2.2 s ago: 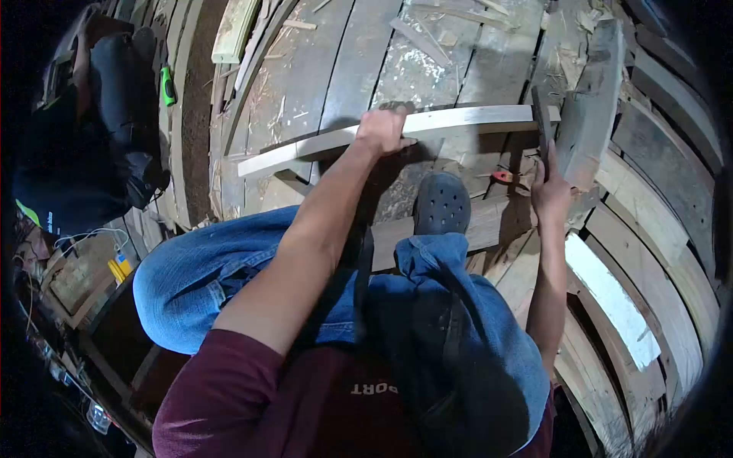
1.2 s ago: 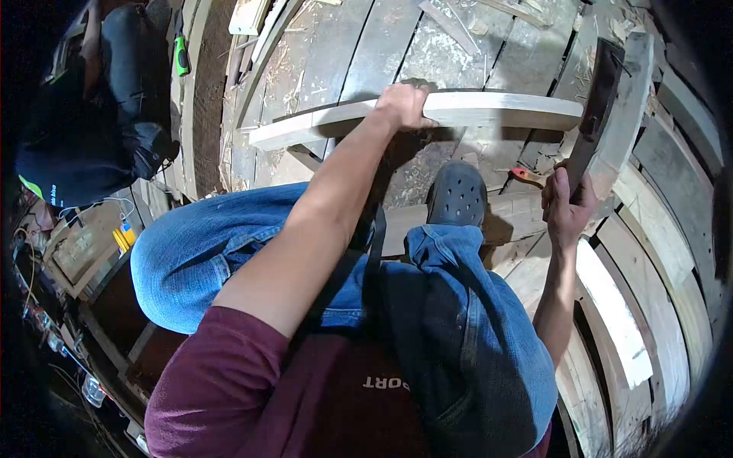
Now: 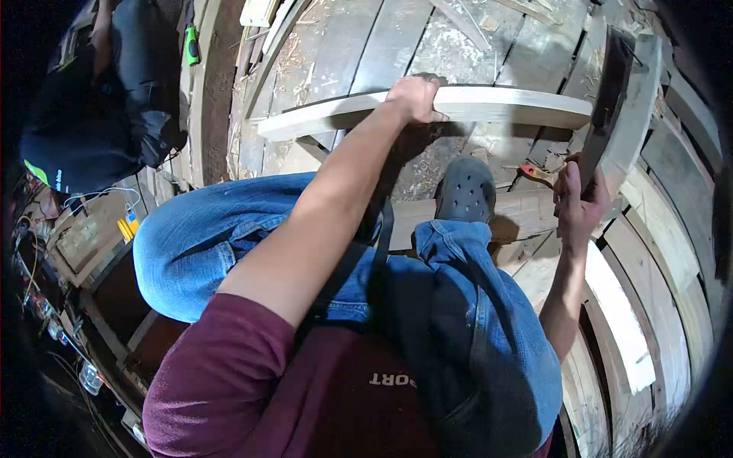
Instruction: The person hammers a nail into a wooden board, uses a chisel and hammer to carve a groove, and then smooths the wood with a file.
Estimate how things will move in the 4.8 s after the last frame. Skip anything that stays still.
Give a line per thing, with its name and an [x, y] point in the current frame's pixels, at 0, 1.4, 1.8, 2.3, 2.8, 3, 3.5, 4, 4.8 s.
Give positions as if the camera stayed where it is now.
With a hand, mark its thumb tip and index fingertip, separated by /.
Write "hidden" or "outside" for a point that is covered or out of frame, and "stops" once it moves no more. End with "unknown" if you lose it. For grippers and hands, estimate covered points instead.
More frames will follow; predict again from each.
pale curved wooden board: [433, 103] [434, 98] [444, 104] [407, 111] [398, 114] [408, 113] [422, 109] [460, 108] [466, 107]
long dark flat blade tool: [605, 112] [643, 189] [595, 145] [593, 154] [576, 132] [569, 130] [532, 107] [566, 127] [542, 121]
left hand: [444, 120]/[432, 92] [443, 117]/[437, 87] [446, 119]/[434, 89] [445, 127]/[431, 110] [437, 125]/[434, 113] [439, 119]/[439, 115] [449, 120]/[444, 112] [463, 118]/[450, 96] [456, 120]/[452, 100]
right hand: [569, 164]/[568, 159] [617, 189]/[603, 182] [564, 178]/[562, 180] [569, 188]/[566, 194] [557, 168]/[561, 173] [548, 170]/[566, 169] [535, 152]/[533, 157] [555, 152]/[551, 157] [564, 157]/[561, 166]

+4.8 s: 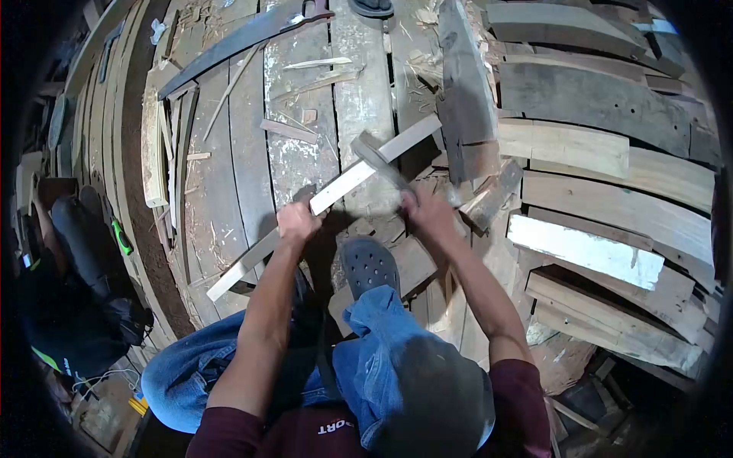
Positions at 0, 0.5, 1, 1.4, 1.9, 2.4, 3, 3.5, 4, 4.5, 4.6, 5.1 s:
long dark flat blade tool: [384, 167] [389, 163] [391, 158] [414, 148] [344, 198] [434, 147] [437, 144] [376, 185] [372, 182] [443, 131] [437, 133] [372, 183]
right hand: [418, 182]/[425, 188] [419, 177]/[431, 181] [420, 180]/[431, 177] [407, 188]/[418, 191] [375, 215]/[386, 212] [392, 210]/[407, 210] [392, 210]/[407, 210] [393, 210]/[409, 210] [400, 201]/[415, 200] [427, 168]/[441, 176] [423, 174]/[437, 179] [410, 194]/[424, 198]

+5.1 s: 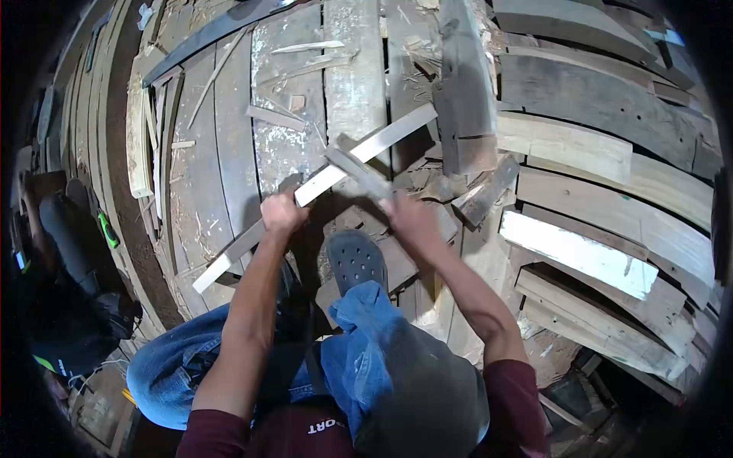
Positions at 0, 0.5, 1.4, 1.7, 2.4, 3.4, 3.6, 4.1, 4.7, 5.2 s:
pale curved wooden board: [312, 189] [307, 193] [309, 191] [311, 190] [299, 199] [299, 200] [300, 199] [298, 199] [300, 208] [294, 190]
long dark flat blade tool: [361, 175] [437, 129] [393, 156] [427, 138] [445, 138] [440, 180] [449, 181] [414, 167] [386, 164] [363, 164]
left hand: [308, 206]/[297, 188] [307, 208]/[297, 191] [311, 203]/[298, 192] [311, 203]/[297, 192] [294, 214]/[285, 198] [360, 160]/[333, 133] [376, 154]/[344, 129] [316, 194]/[294, 184] [323, 219]/[289, 185] [310, 204]/[279, 174]
right hand: [400, 188]/[415, 192] [403, 180]/[415, 186] [388, 202]/[401, 203] [413, 180]/[428, 185] [438, 174]/[445, 182] [438, 214]/[437, 220] [445, 216]/[441, 221] [417, 203]/[417, 209] [392, 200]/[397, 202] [375, 195]/[387, 197]

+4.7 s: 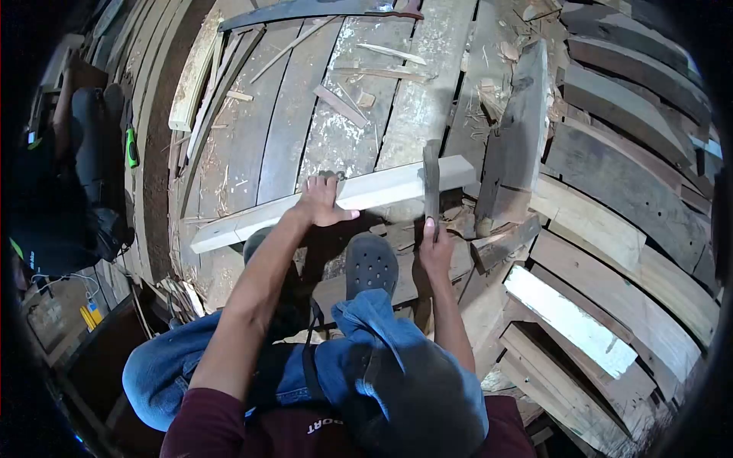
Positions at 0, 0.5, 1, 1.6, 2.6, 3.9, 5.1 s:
pale curved wooden board: [337, 199] [336, 180] [337, 168] [338, 168] [337, 167] [330, 169] [340, 154]
long dark flat blade tool: [432, 187] [410, 179] [419, 152] [390, 159] [466, 153] [356, 173] [462, 127]
left hand: [356, 217]/[333, 174] [346, 198]/[328, 160] [346, 186]/[323, 151] [340, 186]/[323, 149] [335, 178]/[324, 150] [324, 195]/[300, 153] [350, 174]/[322, 133]
right hand: [428, 221]/[429, 225] [413, 212]/[421, 217] [418, 185]/[427, 192] [399, 194]/[409, 198] [446, 184]/[453, 196] [384, 195]/[395, 199] [445, 158]/[452, 167]

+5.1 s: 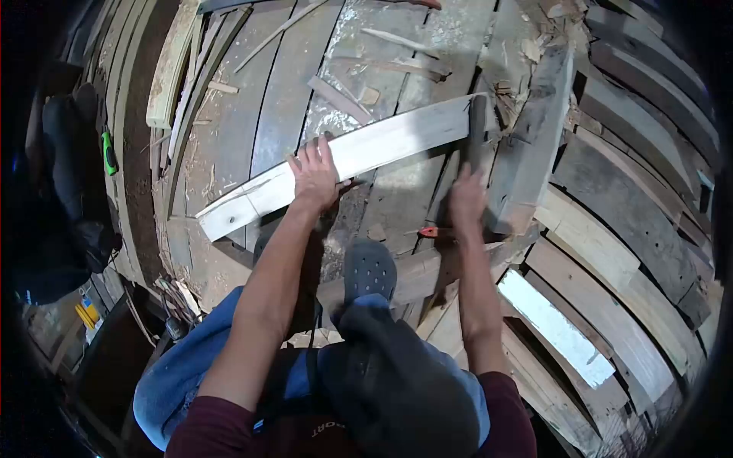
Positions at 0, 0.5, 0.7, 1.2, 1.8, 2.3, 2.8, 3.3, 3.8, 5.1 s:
pale curved wooden board: [339, 159] [350, 153] [346, 155] [346, 155] [345, 155] [322, 146] [321, 146] [317, 147] [315, 145] [323, 136]
long dark flat blade tool: [475, 135] [452, 133] [413, 146] [468, 123] [474, 131] [443, 137] [456, 137] [468, 133] [464, 130] [351, 127]
left hand: [349, 180]/[318, 136] [346, 182]/[318, 136] [344, 181]/[318, 136] [345, 182]/[318, 136] [343, 183]/[317, 137] [310, 175]/[292, 128] [313, 172]/[292, 125] [312, 173]/[291, 127] [313, 174]/[291, 127] [315, 167]/[285, 126]
right hand: [454, 169]/[460, 176] [433, 173]/[445, 177] [429, 179]/[440, 181] [458, 157]/[468, 164] [452, 165]/[463, 171] [429, 174]/[439, 178] [447, 171]/[459, 176] [450, 168]/[459, 176] [444, 166]/[447, 172] [361, 160]/[364, 170]

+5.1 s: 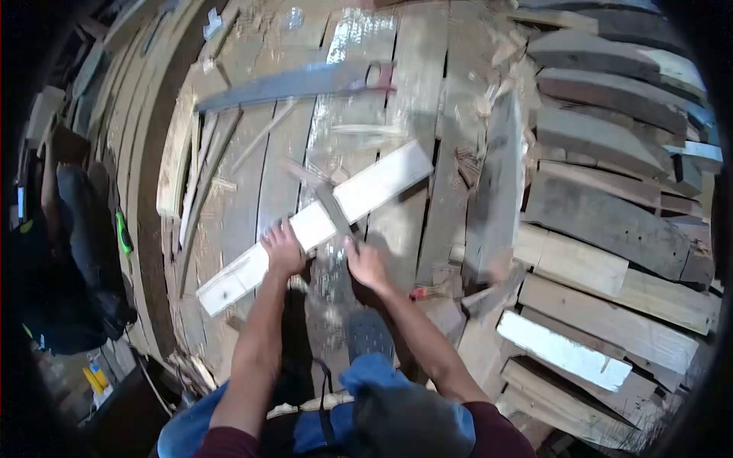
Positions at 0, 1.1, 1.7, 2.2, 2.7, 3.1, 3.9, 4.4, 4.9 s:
pale curved wooden board: [314, 224] [303, 232] [293, 242] [285, 246] [294, 242] [300, 238] [311, 232] stops
long dark flat blade tool: [336, 214] [326, 230] [329, 228] [332, 235] [333, 234] [329, 231] [377, 196] stops
left hand: [310, 252]/[281, 218] [308, 256]/[281, 221] [302, 256]/[285, 221] [295, 260]/[281, 226] [297, 262]/[280, 223] [297, 261]/[280, 222] [308, 260]/[279, 223] [302, 260]/[279, 223] [315, 255]/[279, 222]
right hand: [348, 242]/[353, 250] [337, 255]/[348, 268] [338, 255]/[361, 259] [342, 256]/[364, 257] [345, 258]/[359, 265] [344, 259]/[356, 260] [388, 221]/[400, 224] [378, 224]/[388, 229] [381, 223]/[389, 227]

